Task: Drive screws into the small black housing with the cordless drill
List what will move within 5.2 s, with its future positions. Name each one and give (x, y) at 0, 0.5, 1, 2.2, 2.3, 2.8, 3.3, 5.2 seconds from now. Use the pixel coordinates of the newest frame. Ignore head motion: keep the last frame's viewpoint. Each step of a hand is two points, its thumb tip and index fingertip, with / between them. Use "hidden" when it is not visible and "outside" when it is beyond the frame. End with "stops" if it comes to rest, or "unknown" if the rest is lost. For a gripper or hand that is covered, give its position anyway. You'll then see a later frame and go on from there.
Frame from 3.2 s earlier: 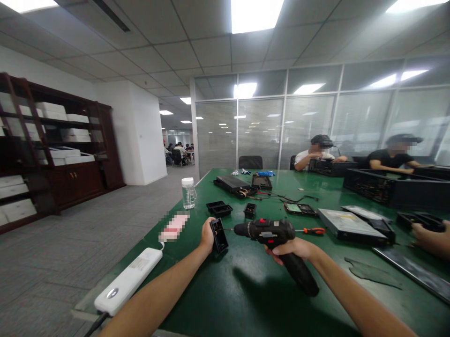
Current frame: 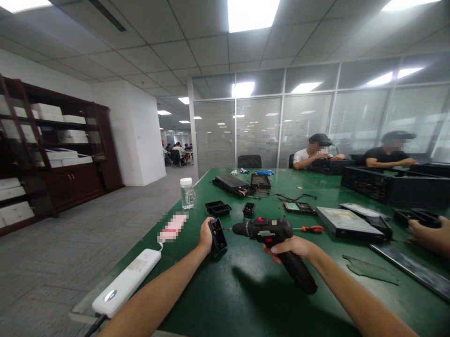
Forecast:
black cordless drill: (274, 235) (274, 235) (274, 234) (274, 234) (274, 235) (274, 235) (274, 235) (283, 280)
right hand: (276, 252)/(268, 250) (275, 252)/(269, 251) (275, 252)/(268, 250) (275, 252)/(268, 250) (275, 252)/(268, 250) (275, 252)/(268, 251) (275, 250)/(268, 250) (301, 300)/(289, 283)

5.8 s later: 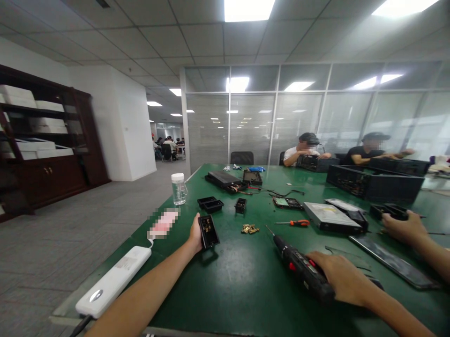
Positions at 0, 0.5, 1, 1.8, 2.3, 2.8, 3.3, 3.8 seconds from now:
small black housing: (208, 231) (207, 230) (205, 227) (204, 228) (210, 231) (212, 233) (213, 241) (222, 235)
small brass terminal: hidden (213, 251) (213, 251) (225, 249) (247, 228) hidden hidden hidden
left hand: (201, 215)/(210, 223) (198, 213)/(208, 221) (194, 211)/(208, 218) (194, 212)/(206, 217) (206, 216)/(212, 222) (213, 219)/(219, 228) (221, 221)/(226, 237) (217, 222)/(223, 220)
right hand: (317, 286)/(305, 267) (321, 287)/(297, 259) (257, 269)/(255, 254) (229, 246)/(227, 245) (247, 229)/(249, 224) (232, 223)/(230, 229) (221, 238)/(222, 243) (227, 240)/(226, 238)

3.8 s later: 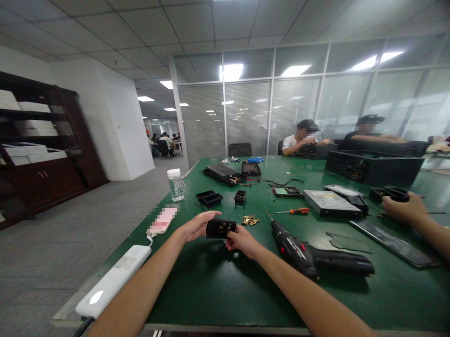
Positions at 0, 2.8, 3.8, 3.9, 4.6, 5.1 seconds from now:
small black housing: (221, 228) (225, 222) (216, 217) (216, 218) (220, 218) (221, 219)
left hand: (215, 216)/(221, 213) (216, 204)/(212, 187) (216, 213)/(214, 202) (216, 213)/(214, 203) (222, 216)/(221, 205) (225, 218)/(223, 207)

